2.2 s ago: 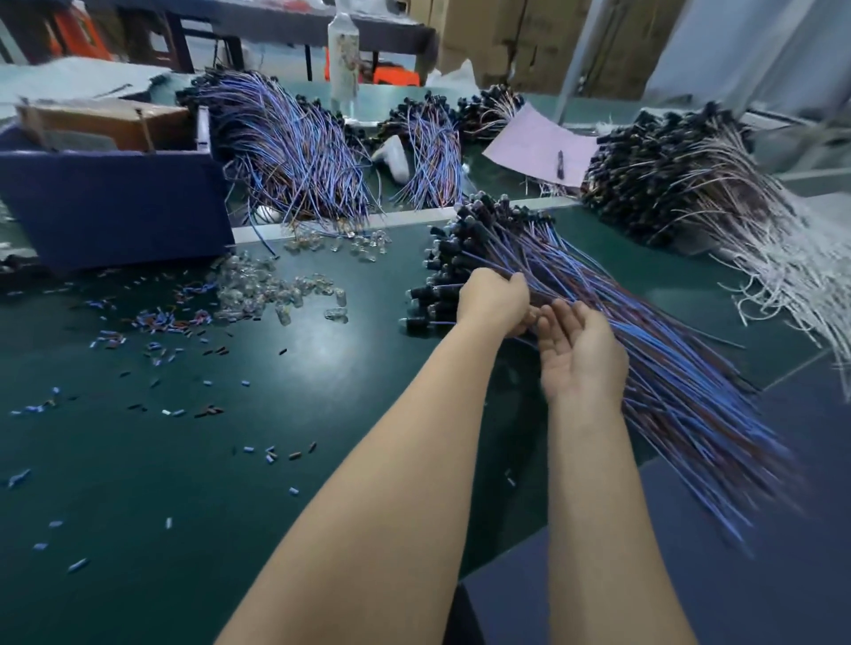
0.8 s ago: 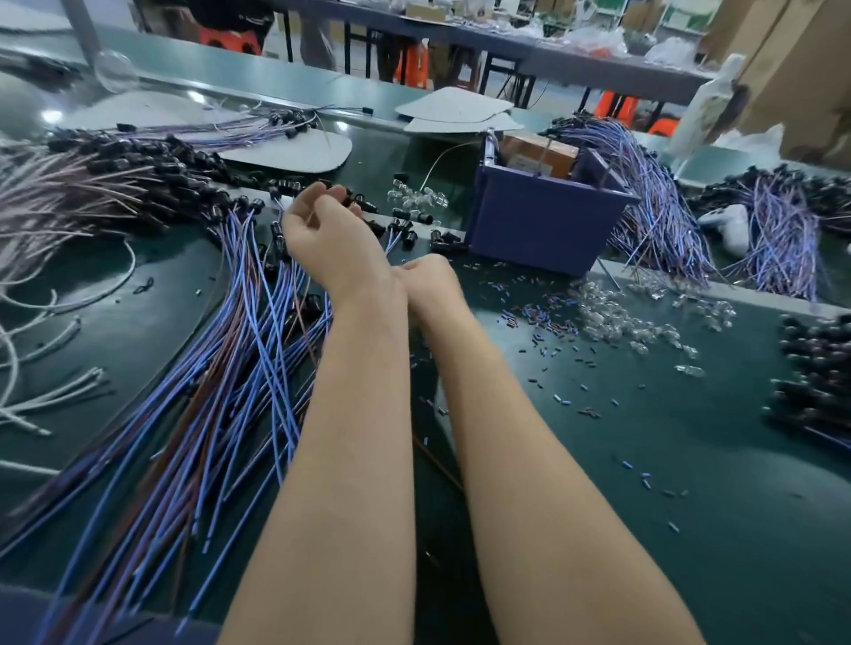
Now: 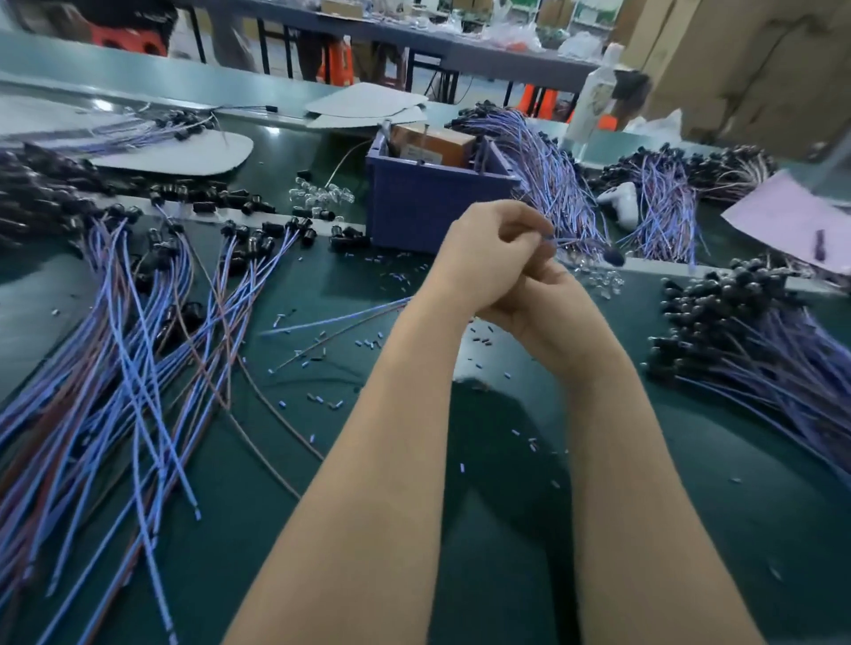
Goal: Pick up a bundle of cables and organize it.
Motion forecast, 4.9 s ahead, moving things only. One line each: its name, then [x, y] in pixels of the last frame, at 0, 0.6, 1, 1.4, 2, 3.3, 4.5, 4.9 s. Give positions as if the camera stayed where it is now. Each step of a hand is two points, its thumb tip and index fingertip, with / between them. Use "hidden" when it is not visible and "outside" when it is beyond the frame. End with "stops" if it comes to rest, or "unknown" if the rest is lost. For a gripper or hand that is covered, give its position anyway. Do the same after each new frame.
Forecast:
blue and brown cable with black lamp socket: [399, 305] [592, 270] [634, 259] [628, 266] [641, 268] [638, 282] [531, 320] [532, 324]
left hand: [529, 235]/[552, 236] [508, 277]/[514, 279] [497, 273]/[500, 280] [486, 271]/[487, 286] [496, 274]/[504, 291] [493, 268]/[493, 275] [482, 266]/[486, 275] [493, 272]/[497, 279]
right hand: [479, 275]/[469, 254] [533, 263]/[522, 277] [531, 264]/[524, 270] [554, 264]/[545, 271] [560, 267]/[554, 273] [558, 268]/[551, 270] [492, 281]/[489, 285] [500, 283]/[492, 287]

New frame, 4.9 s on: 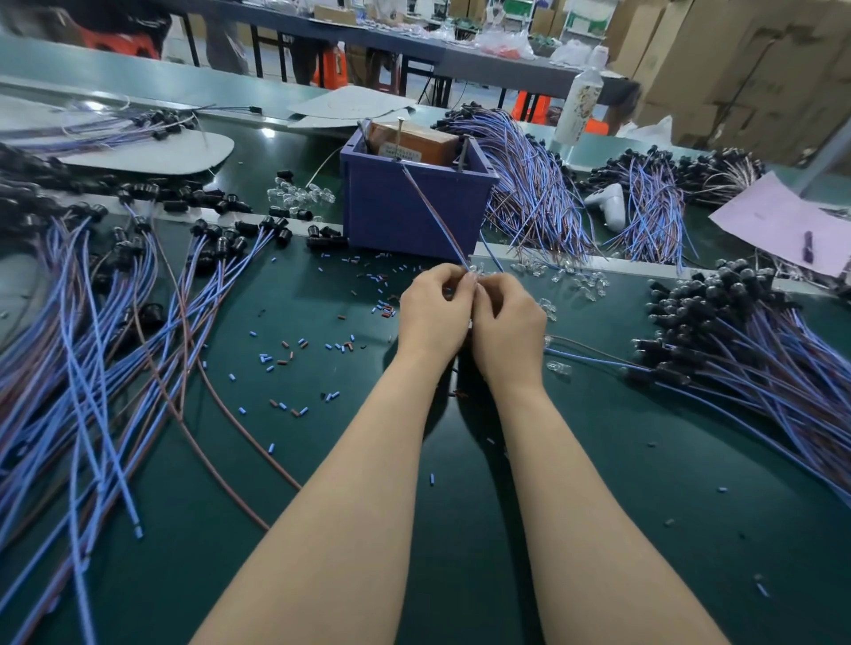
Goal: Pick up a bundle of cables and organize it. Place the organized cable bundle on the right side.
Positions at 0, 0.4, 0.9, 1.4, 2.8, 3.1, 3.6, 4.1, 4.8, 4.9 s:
blue and brown cable with black lamp socket: [512, 326] [503, 331] [496, 330] [489, 330] [483, 330] [497, 268] outside [819, 413] hidden hidden
left hand: [471, 272]/[476, 279] [454, 264]/[460, 270] [421, 252]/[423, 238] [421, 251]/[416, 224] [443, 247]/[451, 242] [484, 212]/[495, 202] [757, 229]/[802, 259] [793, 368]/[787, 405] [426, 235]/[449, 241] [372, 224]/[387, 220]
right hand: [478, 284]/[471, 288] [489, 276]/[480, 280] [478, 284]/[480, 251] [474, 284]/[471, 255] [467, 288]/[462, 272] [479, 275]/[475, 278] outside outside [471, 304]/[475, 301] [437, 278]/[444, 275]

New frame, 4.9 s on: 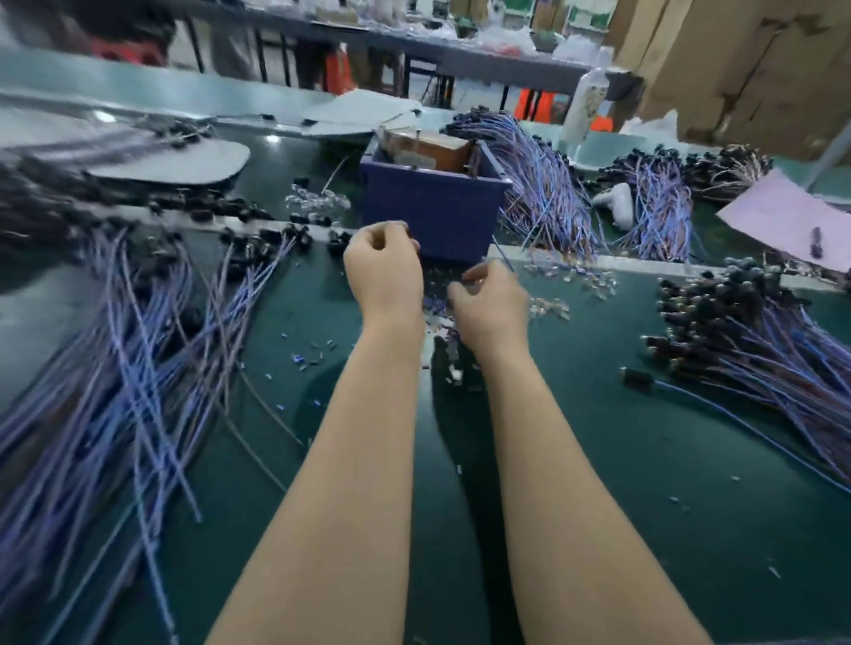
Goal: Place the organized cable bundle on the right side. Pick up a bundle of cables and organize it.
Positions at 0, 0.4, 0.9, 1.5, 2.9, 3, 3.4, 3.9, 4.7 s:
blue and brown cable with black lamp socket: hidden hidden [281, 249] [402, 165] [628, 286] [634, 293] [640, 303] [661, 318] [562, 310]
left hand: [396, 232]/[411, 227] [209, 194]/[209, 181] [195, 209]/[190, 194] [350, 169]/[358, 194] [484, 285]/[488, 289] [490, 285]/[494, 291] [492, 281]/[493, 290] [447, 271]/[453, 283] [453, 255]/[462, 261]
right hand: [456, 281]/[462, 278] [256, 290]/[264, 286] [259, 282]/[260, 293] [457, 137]/[457, 124] [539, 270]/[538, 277] [527, 272]/[526, 281] [534, 271]/[533, 281] [580, 280]/[577, 288] [476, 271]/[466, 294]

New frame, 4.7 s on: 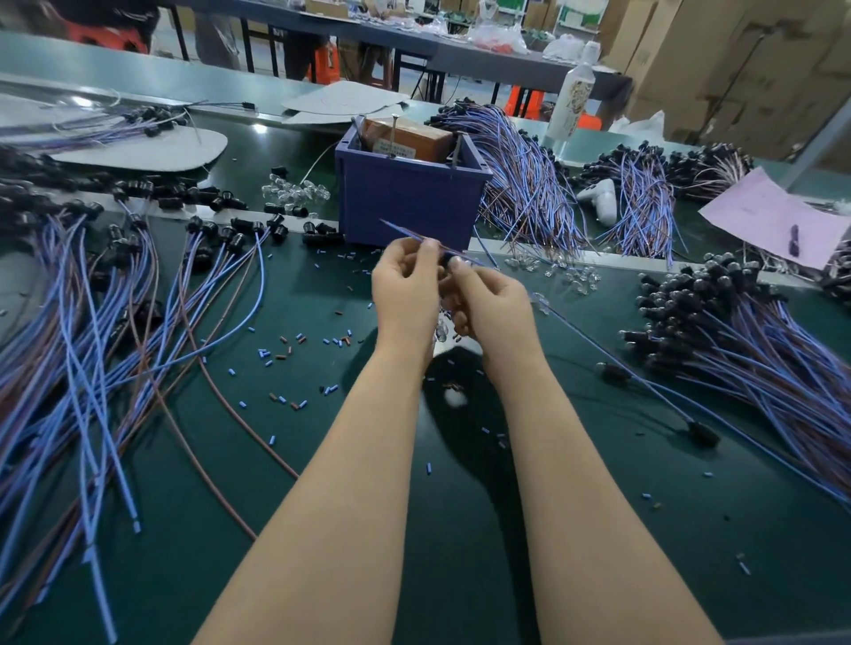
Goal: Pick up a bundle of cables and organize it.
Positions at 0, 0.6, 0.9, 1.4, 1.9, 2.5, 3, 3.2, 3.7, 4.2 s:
blue and brown cable with black lamp socket: [539, 303] [491, 327] [490, 327] [482, 320] [464, 326] [455, 328] [454, 321] [453, 320] [452, 321] [467, 267]
left hand: [428, 246]/[436, 252] [425, 250]/[433, 250] [440, 263]/[447, 264] [447, 264]/[454, 261] [408, 253]/[414, 250] [416, 259]/[423, 252] [418, 259]/[424, 254] [418, 258]/[424, 254] [420, 260]/[426, 256] [459, 207]/[465, 213]
right hand: [451, 263]/[441, 286] [451, 280]/[440, 280] [466, 276]/[456, 275] [459, 271]/[452, 277] [473, 273]/[484, 239] [477, 273]/[491, 241] [460, 280]/[457, 255] [458, 282]/[454, 256] [456, 283]/[450, 257] [460, 254]/[452, 248]

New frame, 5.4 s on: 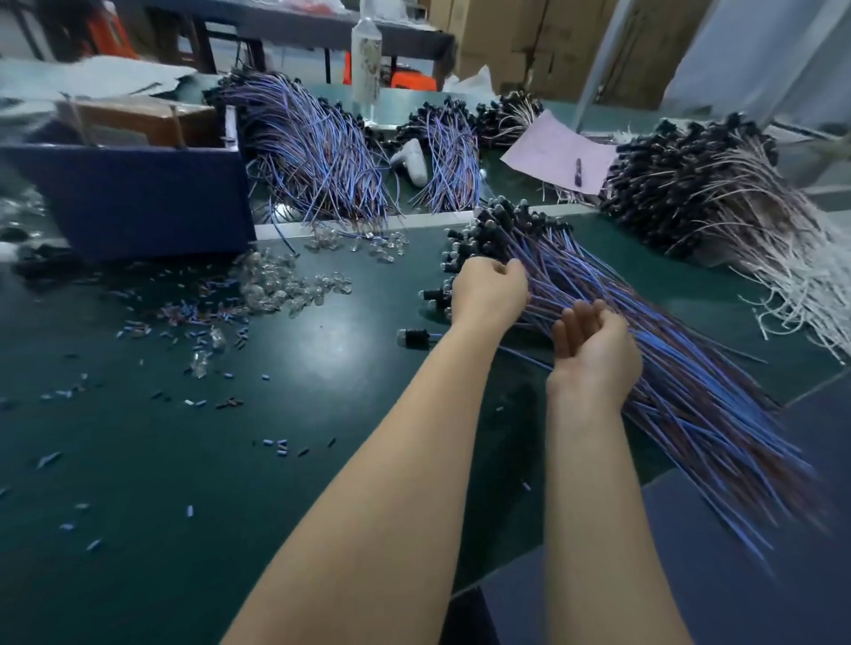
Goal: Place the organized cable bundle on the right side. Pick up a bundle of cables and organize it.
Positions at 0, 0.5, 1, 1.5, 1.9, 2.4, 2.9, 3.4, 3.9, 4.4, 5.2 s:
blue and brown cable with black lamp socket: hidden hidden hidden outside outside [202, 207] [303, 248] [361, 245] [369, 232] [401, 252] [239, 281]
left hand: [509, 262]/[522, 296] outside outside outside outside [169, 206]/[191, 231] [232, 273]/[247, 275] [222, 273]/[233, 278] [247, 260]/[253, 288] [231, 268]/[241, 261] [89, 228]/[113, 237]
right hand: [596, 314]/[590, 303] [63, 288]/[54, 288] outside outside outside [240, 151]/[237, 138] [330, 228]/[306, 242] [331, 238]/[321, 246] [300, 246]/[291, 253] [297, 244]/[296, 250] [212, 281]/[209, 285]

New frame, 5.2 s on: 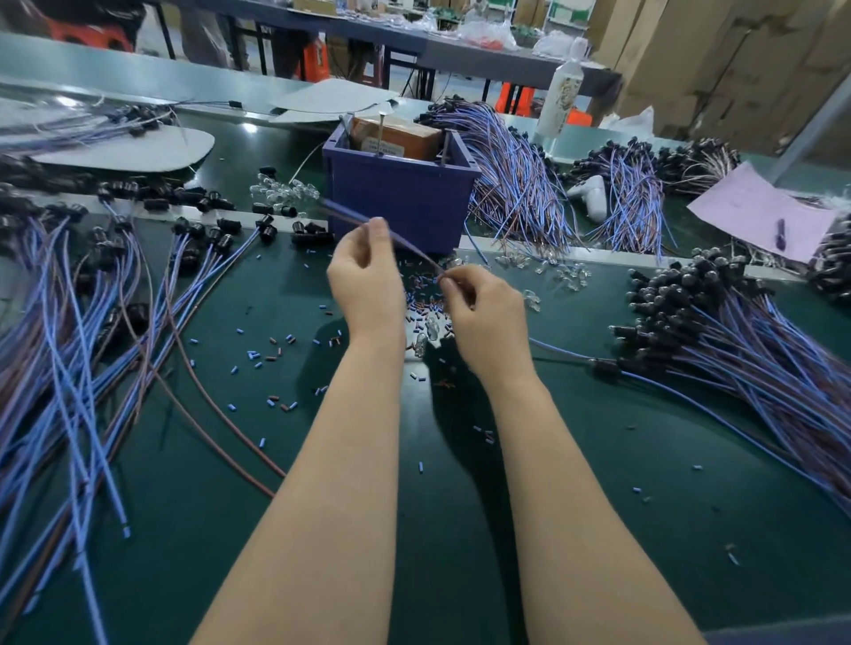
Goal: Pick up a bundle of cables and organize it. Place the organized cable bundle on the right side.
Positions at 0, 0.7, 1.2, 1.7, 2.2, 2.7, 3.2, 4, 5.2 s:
blue and brown cable with black lamp socket: [465, 282] [470, 324] [456, 317] [453, 313] [450, 311] [448, 311] [446, 310] [446, 312] [848, 282]
left hand: [378, 219]/[392, 229] [437, 265]/[444, 281] [408, 250]/[386, 219] [419, 245]/[405, 207] [415, 249]/[398, 215] [416, 251]/[400, 216] [412, 250]/[395, 213] [412, 249]/[395, 214] [755, 261]/[791, 286]
right hand: [447, 278]/[439, 280] [489, 273]/[482, 266] [481, 276]/[485, 242] [468, 281]/[462, 243] [465, 287]/[455, 247] [462, 292]/[448, 253] [458, 290]/[446, 254] [458, 292]/[443, 254] outside

